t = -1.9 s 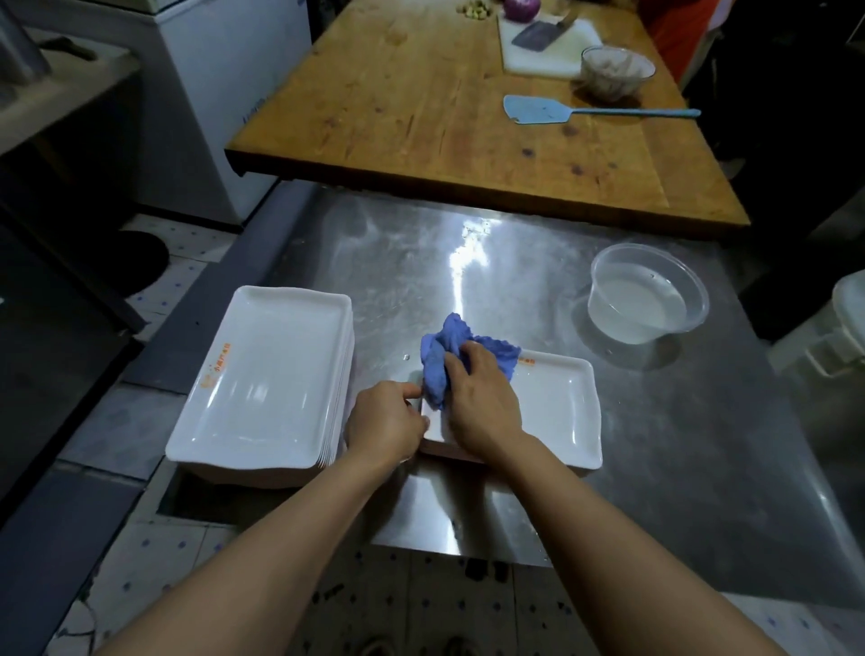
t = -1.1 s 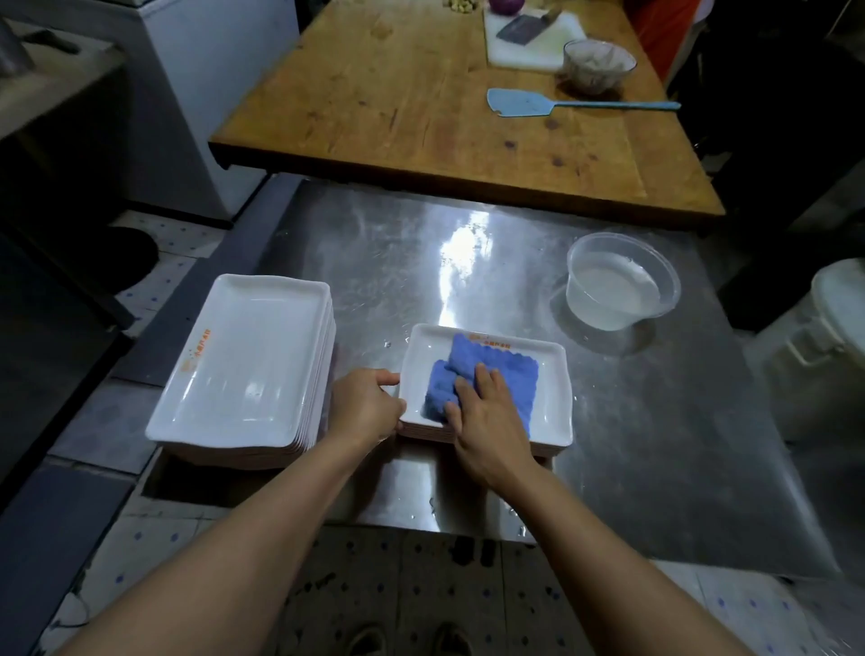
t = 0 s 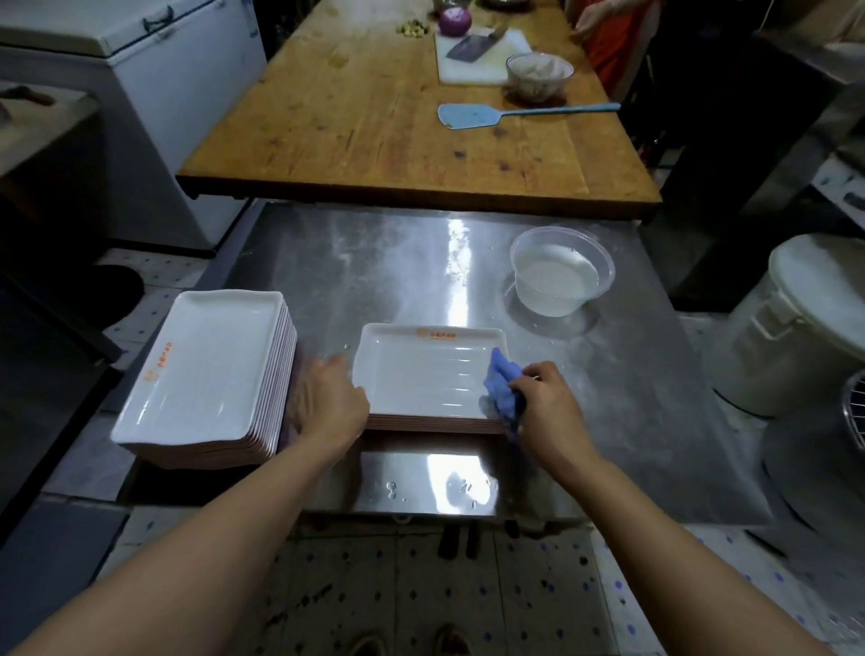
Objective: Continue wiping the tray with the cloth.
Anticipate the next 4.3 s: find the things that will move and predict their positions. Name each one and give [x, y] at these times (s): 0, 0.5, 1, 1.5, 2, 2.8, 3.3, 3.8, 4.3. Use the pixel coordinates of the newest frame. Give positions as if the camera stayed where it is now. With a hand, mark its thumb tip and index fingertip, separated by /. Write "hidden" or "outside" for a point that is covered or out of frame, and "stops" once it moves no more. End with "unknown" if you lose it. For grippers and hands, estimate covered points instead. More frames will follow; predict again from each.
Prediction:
blue cloth: [504, 388] [545, 381] [563, 356] [457, 223] [344, 209] [432, 348] [533, 316] [532, 211] [518, 211]
white rectangular tray with red underside: [430, 372] [434, 370] [450, 348] [413, 334] [344, 353] [349, 241] [396, 264] [407, 267] [397, 236]
left hand: [352, 389]/[352, 369] [422, 404]/[433, 407] [445, 343]/[439, 340] [352, 299]/[365, 302] [268, 290]/[272, 290] [247, 215]/[242, 209] [268, 140]/[233, 110] [332, 221]/[344, 161] [341, 221]/[340, 213]
right hand: [517, 399]/[512, 401] [571, 393]/[558, 393] [585, 362]/[569, 357] [471, 239]/[456, 209] [358, 230]/[334, 157] [425, 361]/[452, 274] [513, 331]/[537, 271] [525, 243]/[507, 175] [533, 288]/[511, 200]

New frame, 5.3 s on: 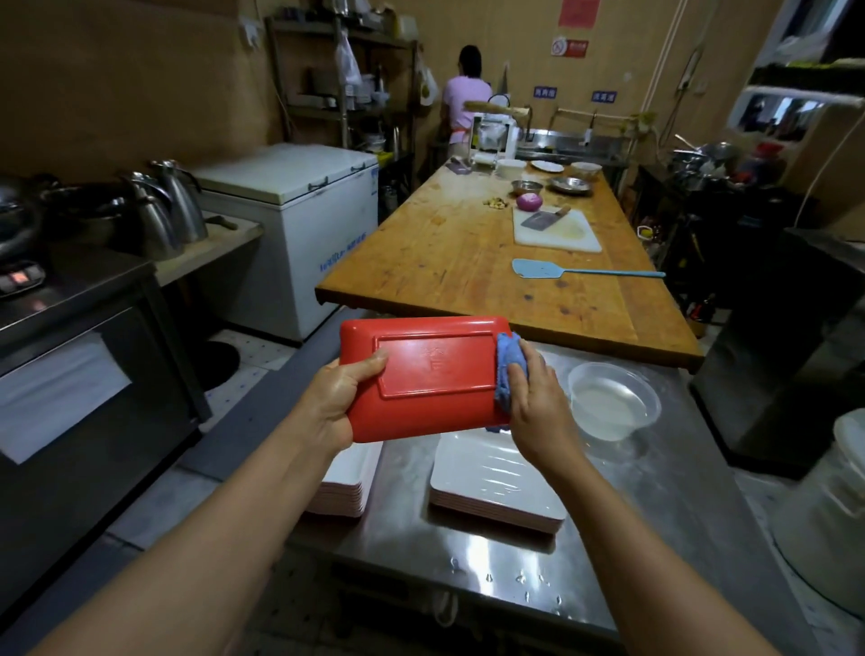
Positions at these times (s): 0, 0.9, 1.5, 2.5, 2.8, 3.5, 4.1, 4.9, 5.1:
blue cloth: [508, 365] [446, 429] [452, 440] [468, 425] [455, 431] [540, 448] [473, 475] [468, 474] [511, 484]
white rectangular tray with red underside: [427, 375] [331, 417] [328, 436] [330, 423] stops
left hand: [390, 357]/[390, 352] [293, 473]/[306, 465] [289, 496]/[301, 493] [436, 457]/[425, 439] [437, 470]/[429, 459] [432, 472]/[432, 462] [433, 475]/[437, 463] stops
right hand: [514, 364]/[507, 346] [450, 406]/[436, 405] [458, 416]/[443, 413] [474, 420]/[467, 435] [456, 447]/[452, 434] [545, 464]/[540, 457] [472, 493]/[456, 487] [460, 499]/[447, 486] [513, 509]/[495, 494]

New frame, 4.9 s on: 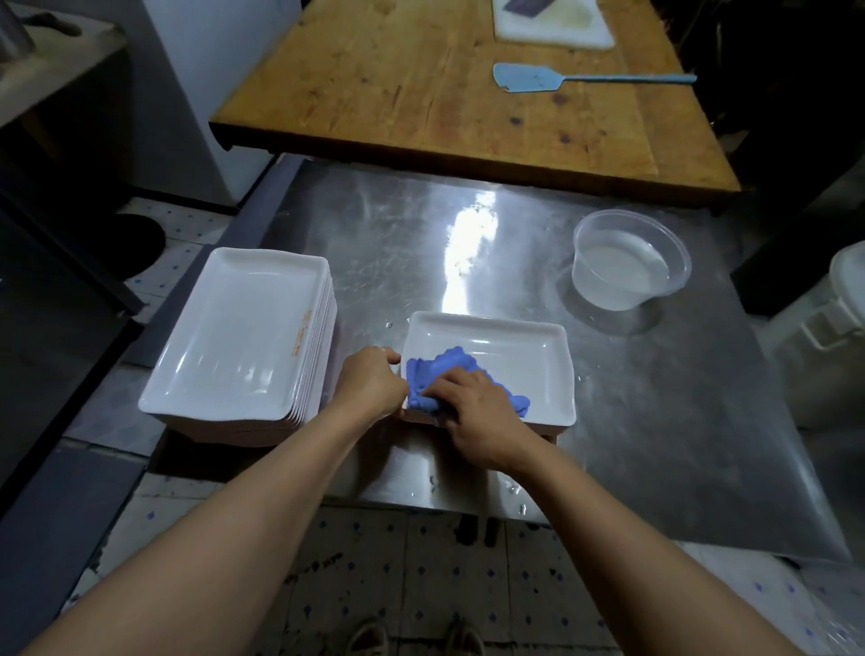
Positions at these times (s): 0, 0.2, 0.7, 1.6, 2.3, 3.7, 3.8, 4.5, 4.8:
blue cloth: [449, 377] [504, 385] [578, 386] [647, 399] [601, 192] [777, 289] [796, 282] [753, 168] [808, 222]
white rectangular tray with red underside: [489, 368] [489, 368] [489, 368] [504, 350] [511, 361] [607, 231] [627, 240] [603, 307] [566, 282]
left hand: [394, 388]/[402, 357] [394, 387]/[403, 359] [419, 379]/[413, 356] [507, 349]/[500, 346] [447, 291]/[468, 311] [508, 207]/[507, 209] [516, 148]/[445, 142] [586, 228]/[587, 137] [512, 217]/[497, 163]
right hand: [439, 410]/[421, 395] [508, 416]/[484, 399] [604, 415]/[597, 412] [672, 401]/[663, 380] [604, 230]/[593, 155] [713, 312]/[816, 228] [728, 318]/[815, 227] [713, 245]/[738, 164] [799, 292]/[766, 209]

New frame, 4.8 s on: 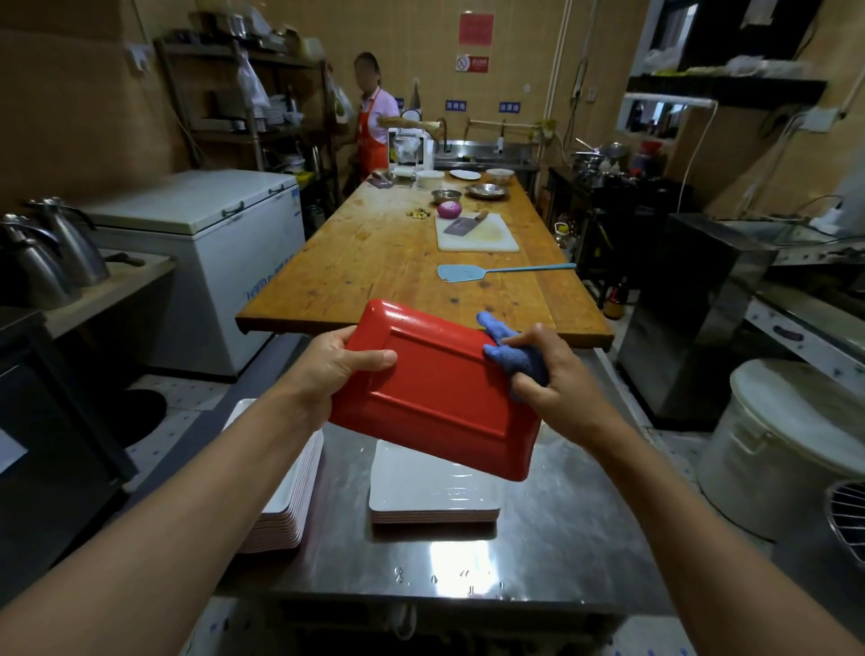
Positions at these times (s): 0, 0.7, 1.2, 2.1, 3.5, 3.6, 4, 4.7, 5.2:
blue cloth: [512, 354] [491, 358] [408, 350] [366, 417] [384, 450] [389, 450] [441, 446] [501, 459] [529, 449]
white rectangular tray with red underside: [437, 390] [425, 365] [399, 374] [248, 402] [262, 454] [264, 451] [252, 453] stops
white rectangular tray with red underside: [434, 479] [434, 479] [434, 479] [434, 479] [434, 479] [434, 479] [434, 479] [432, 475] [443, 431]
left hand: [397, 361]/[396, 340] [398, 349]/[399, 352] [360, 358]/[366, 361] [224, 420]/[217, 406] [260, 534]/[235, 503] [273, 512]/[240, 495] [351, 470]/[343, 454] [373, 479]/[362, 486] [385, 439]/[381, 437]
right hand: [512, 381]/[503, 351] [458, 416]/[456, 370] [385, 395]/[383, 350] [368, 386]/[363, 400] [388, 421]/[372, 425] [392, 423]/[377, 426] [446, 424]/[432, 421] [512, 436]/[499, 433] [543, 423]/[528, 422]

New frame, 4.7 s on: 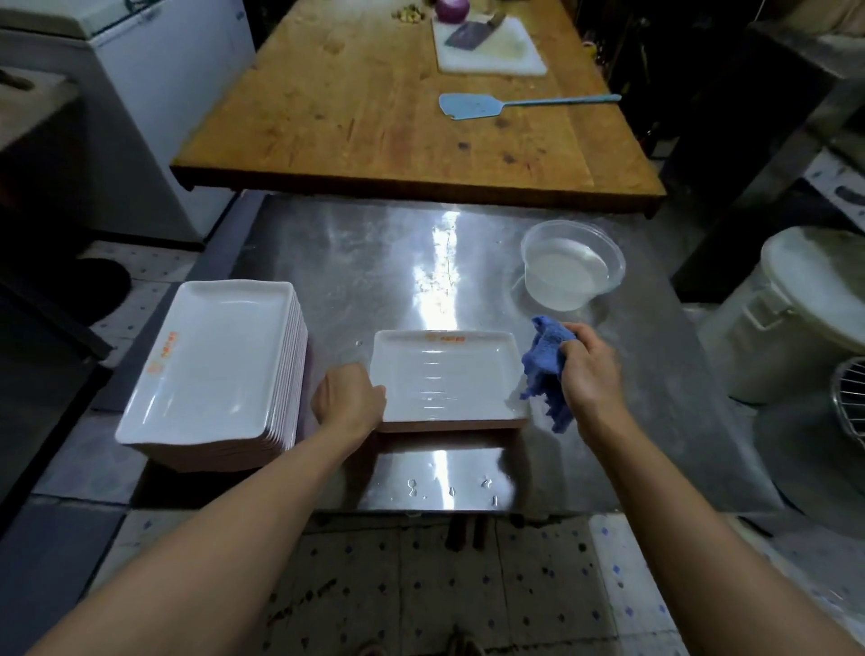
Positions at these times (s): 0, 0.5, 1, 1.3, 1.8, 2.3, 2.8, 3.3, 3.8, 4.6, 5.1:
blue cloth: [547, 368] [591, 360] [663, 265] [678, 248] [685, 243] [663, 217] [612, 211] [411, 201] [577, 222] [533, 186] [501, 277]
white rectangular tray with red underside: [447, 376] [463, 327] [557, 186] [593, 181] [617, 171] [596, 204] [564, 237] [522, 268] [487, 277] [583, 226] [553, 234]
left hand: [375, 382]/[362, 389] [389, 337]/[384, 337] [496, 198]/[494, 185] [530, 190]/[534, 174] [550, 179]/[560, 160] [526, 231]/[522, 200] [501, 283]/[501, 236] [413, 323]/[423, 249] [380, 312]/[384, 240] [458, 250]/[481, 220] [431, 249]/[452, 233]
right hand: [563, 338]/[547, 335] [614, 326]/[595, 324] [693, 241]/[672, 231] [703, 228]/[686, 216] [709, 223]/[691, 209] [680, 203]/[677, 176] [619, 225]/[610, 205] [417, 232]/[402, 194] [584, 240]/[580, 230] [521, 205]/[482, 162] [505, 309]/[467, 295]

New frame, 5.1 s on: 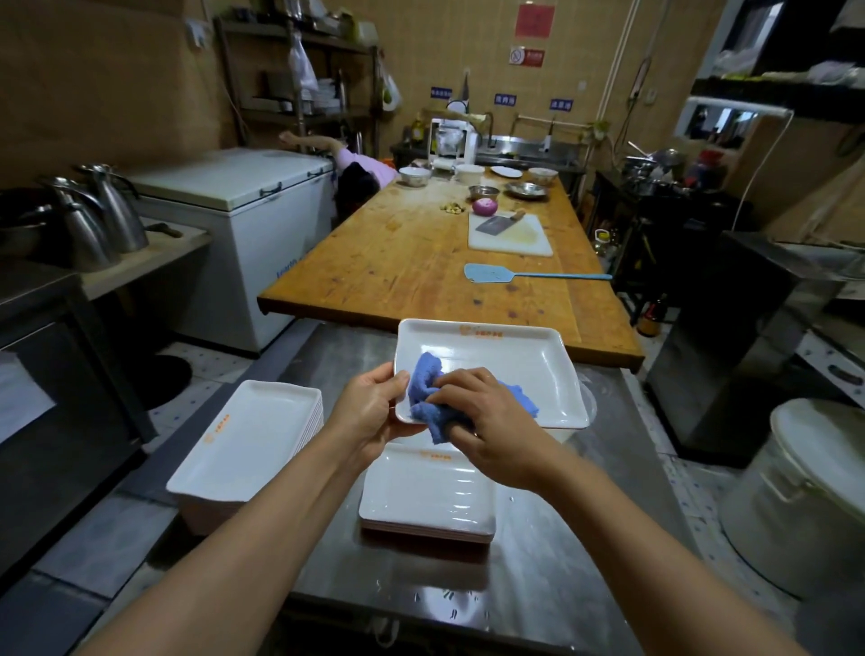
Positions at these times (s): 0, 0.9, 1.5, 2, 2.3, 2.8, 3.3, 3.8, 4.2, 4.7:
blue cloth: [446, 396] [538, 373] [528, 318] [501, 314] [519, 313] [535, 367] [548, 373] [542, 345] [509, 354] [386, 378]
white rectangular tray with red underside: [488, 373] [467, 383] [481, 400] [462, 397] [476, 383] [482, 352] [483, 385] [457, 368] [431, 361] [394, 374]
left hand: [409, 374]/[424, 366] [427, 338]/[425, 341] [486, 371]/[480, 364] [462, 357]/[461, 354] [459, 345]/[460, 347] [460, 334]/[461, 338] [461, 339]/[458, 324] [421, 330]/[418, 322] [400, 342]/[395, 349] [347, 343]/[354, 361]
right hand: [446, 417]/[424, 406] [525, 380]/[522, 367] [533, 301]/[521, 300] [504, 314]/[511, 304] [509, 319]/[525, 303] [521, 377]/[549, 363] [542, 390]/[552, 354] [539, 363]/[540, 340] [507, 397]/[504, 374] [356, 426]/[358, 404]

